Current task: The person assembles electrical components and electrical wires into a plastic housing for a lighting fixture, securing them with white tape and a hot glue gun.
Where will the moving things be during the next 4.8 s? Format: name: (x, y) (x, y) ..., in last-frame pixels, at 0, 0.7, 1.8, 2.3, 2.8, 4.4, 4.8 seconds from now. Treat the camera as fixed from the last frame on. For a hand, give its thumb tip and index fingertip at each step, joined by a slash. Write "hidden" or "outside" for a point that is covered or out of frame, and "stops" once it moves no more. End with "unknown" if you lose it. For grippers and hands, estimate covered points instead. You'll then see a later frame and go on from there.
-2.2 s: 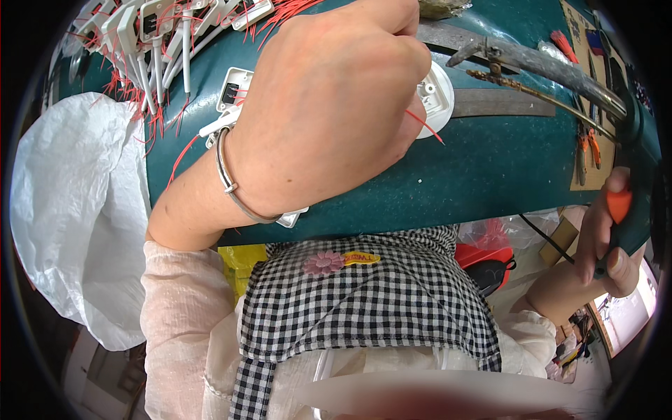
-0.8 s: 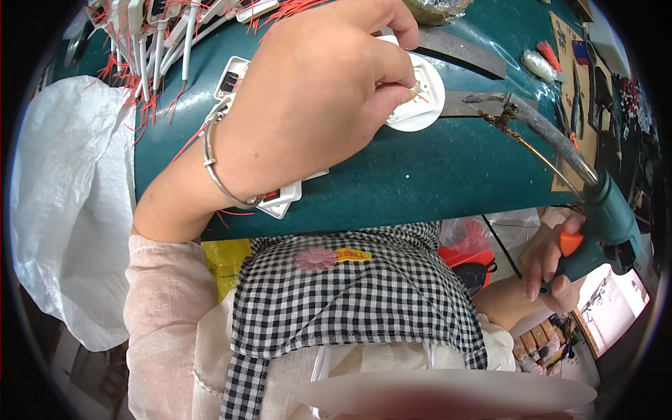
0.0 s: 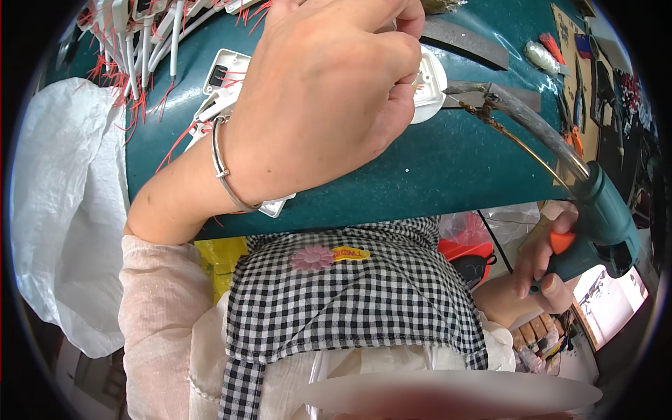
green soldering gun with orange trigger: (600, 203) (588, 193) (587, 204) (619, 206) (612, 163) (597, 162) (603, 162)
white plug housing with red switch and cable: hidden hidden hidden hidden hidden (314, 50) (324, 12)
white square plug base with pins: (428, 82) (428, 82) (428, 82) (428, 82) (428, 82) (360, 72) (359, 60)
left hand: (395, 80)/(397, 72) (391, 83)/(396, 72) (395, 83)/(398, 72) (396, 83)/(401, 72) (396, 82)/(400, 71) (355, 32)/(352, 44) (343, 31)/(342, 35)
right hand: (551, 279)/(563, 212) (540, 271)/(547, 220) (532, 276)/(545, 237) (567, 281)/(584, 198) (547, 224)/(573, 133) (542, 206)/(569, 136) (549, 207)/(574, 132)

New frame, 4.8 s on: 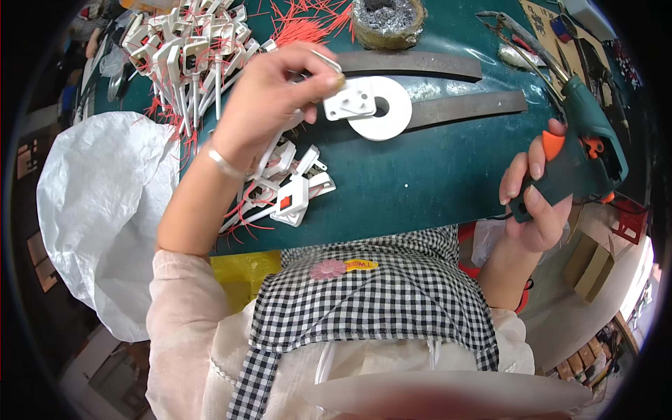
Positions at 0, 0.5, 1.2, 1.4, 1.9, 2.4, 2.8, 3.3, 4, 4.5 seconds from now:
green soldering gun with orange trigger: (584, 131) (566, 121) (556, 123) (628, 188) (610, 130) (502, 24) hidden (650, 202) (652, 225) (648, 230)
white plug housing with red switch and cable: (320, 68) (363, 229) (380, 199) (353, 180) (340, 132) (318, 92) (348, 103) (372, 141) (381, 166) (376, 165)
white square plug base with pins: (350, 101) (417, 161) (424, 163) (412, 142) (392, 120) (377, 104) (400, 99) (402, 106) (397, 113) (398, 113)
blade with plastic-wrapped handle: (514, 56) (514, 56) (514, 56) (514, 56) (514, 56) (535, 75) (560, 104) (520, 153) (512, 141) (512, 147)
left hand: (335, 81)/(337, 83) (386, 214)/(395, 187) (377, 222)/(417, 208) (375, 191)/(399, 164) (370, 150)/(379, 146) (345, 135)/(360, 130) (369, 137)/(377, 133) (378, 153)/(393, 148) (366, 168)/(401, 138) (369, 154)/(381, 156)
right hand: (536, 193)/(552, 115) (508, 180)/(527, 109) (475, 166)/(511, 102) (577, 165)/(608, 150) (577, 131)/(610, 136) (511, 62)/(522, 22) (600, 120)/(621, 98) (571, 203)/(625, 131) (539, 169)/(639, 113) (540, 182)/(636, 131)

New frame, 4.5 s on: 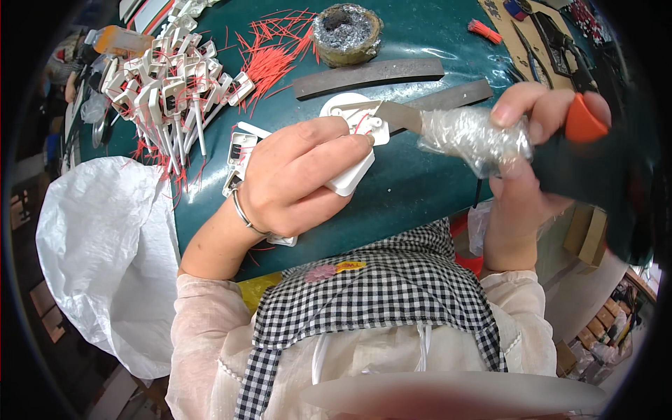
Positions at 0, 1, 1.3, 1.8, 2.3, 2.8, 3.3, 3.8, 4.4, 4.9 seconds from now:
green soldering gun with orange trigger: (620, 173) (584, 86) (569, 86) (600, 157) (568, 92) (580, 106) (595, 57) outside (516, 14) (514, 50)
white plug housing with red switch and cable: (351, 175) (356, 182) (345, 165) (204, 140) (252, 204) (217, 213) (190, 211) (170, 209) hidden hidden
white square plug base with pins: (364, 124) (366, 126) (360, 119) (308, 152) (268, 181) (237, 197) hidden hidden hidden hidden
blade with plastic-wrapped handle: (462, 133) (459, 116) (491, 92) (544, 104) (521, 90) (516, 106) stops
bunch of wired white switch plugs: (242, 157) (242, 157) (242, 157) (242, 157) (242, 157) (225, 216) (204, 220) (191, 226) stops
white square plug base with pins: hidden hidden hidden hidden hidden hidden hidden hidden (395, 60) (345, 118)
left hand: (343, 167)/(352, 166) (340, 186)/(346, 170) (345, 173)/(355, 175) (193, 149)/(185, 110) (280, 243)/(203, 190) (206, 238)/(196, 214) (211, 259)/(185, 224) (199, 266)/(146, 244) (414, 178)/(395, 85) (340, 107)/(340, 98)
right hand: (499, 159)/(585, 84) (526, 128)/(536, 56) (540, 102)/(538, 63) (571, 129)/(586, 124) (525, 90)/(540, 86) (540, 92)/(556, 99) (558, 58)/(563, 49) outside (409, 89)/(451, 13) (420, 91)/(458, 33)

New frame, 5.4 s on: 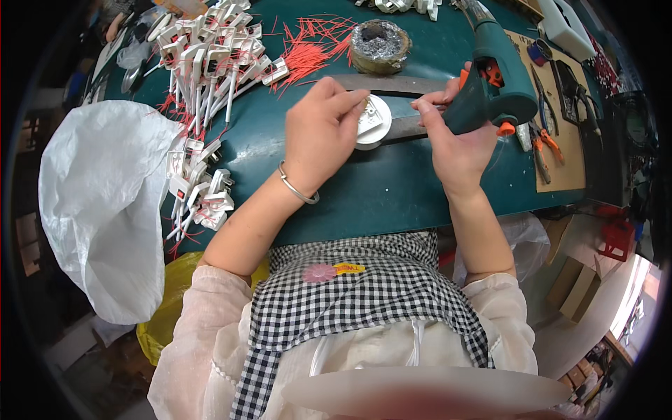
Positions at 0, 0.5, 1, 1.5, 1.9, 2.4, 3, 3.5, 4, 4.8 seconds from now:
green soldering gun with orange trigger: (496, 79) (518, 93) (511, 85) (511, 85) (495, 83) (487, 92) (477, 106) (450, 75) (459, 82) (525, 134)
white plug housing with red switch and cable: hidden hidden hidden (253, 36) (372, 114) (367, 139) (366, 163) (318, 155) (341, 121) (369, 141)
left hand: (358, 103)/(367, 91) (316, 99)/(308, 87) (228, 79)/(227, 69) (233, 71)/(229, 40) (341, 161)/(354, 103) (379, 155)/(380, 122) (371, 170)/(365, 157) (331, 158)/(326, 149) (354, 113)/(350, 107) (378, 162)/(372, 129)
right hand: (423, 103)/(458, 64) (441, 106)/(480, 72) (443, 101)/(471, 70) (442, 105)/(480, 70) (407, 133)/(449, 69) (395, 135)/(441, 79) (387, 163)/(421, 95) (389, 131)/(409, 71) (388, 141)/(422, 85) (436, 180)/(479, 115)

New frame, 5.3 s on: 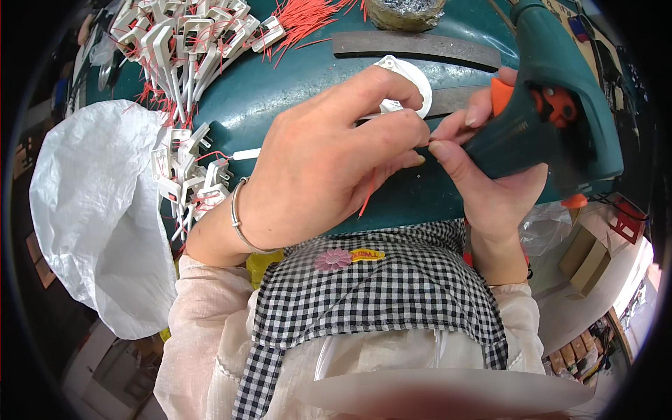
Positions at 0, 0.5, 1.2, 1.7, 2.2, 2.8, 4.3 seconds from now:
green soldering gun with orange trigger: (551, 100) (591, 139) (585, 186) (582, 176) (583, 169) stops
white plug housing with red switch and cable: (378, 124) (394, 53) (383, 47) (378, 46) (376, 45) (382, 44) (386, 44)
left hand: (393, 155)/(406, 142) (386, 81)/(404, 72) (388, 89)/(394, 78) (403, 64)/(400, 66) (405, 64)/(401, 67) (381, 79)/(386, 72) (386, 72)/(391, 65)
right hand: (433, 149)/(489, 68) (503, 171)/(547, 96) (550, 257)/(544, 187) (542, 252)/(543, 192) (543, 250)/(549, 201) (547, 251)/(552, 207) (545, 246)/(553, 196)

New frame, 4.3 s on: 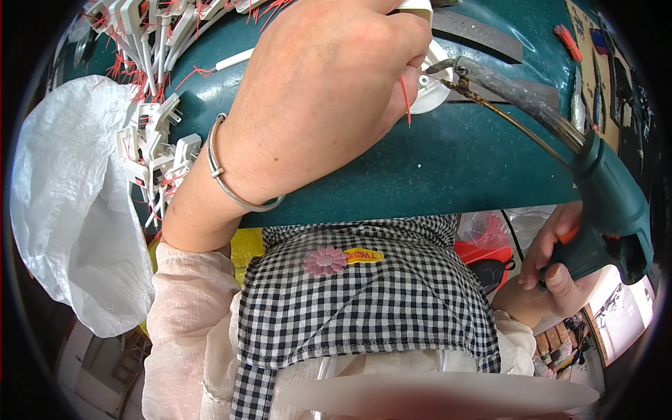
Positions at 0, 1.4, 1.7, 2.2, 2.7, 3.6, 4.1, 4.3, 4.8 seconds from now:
green soldering gun with orange trigger: (606, 194) (525, 38) (543, 45) (549, 54) (633, 219) (600, 218) (597, 207) stops
white square plug base with pins: (430, 76) (412, 73) (411, 74) (420, 72) (419, 66) stops
white plug housing with red switch and cable: (416, 10) (393, 11) outside (377, 12) (375, 6) hidden hidden hidden hidden
left hand: (410, 44)/(419, 37) (411, 92)/(428, 88) (397, 57)/(393, 44) (400, 68)/(396, 57) (435, 72)/(435, 60) (423, 82)/(412, 69) (415, 73)/(400, 56) stops
right hand: (556, 269)/(565, 212) (421, 93)/(453, 41) (433, 88)/(488, 20) (444, 88)/(495, 23) (579, 262)/(607, 174) (541, 281)/(554, 214) (539, 278)/(553, 208) (538, 278)/(555, 209) (538, 276)/(559, 214)

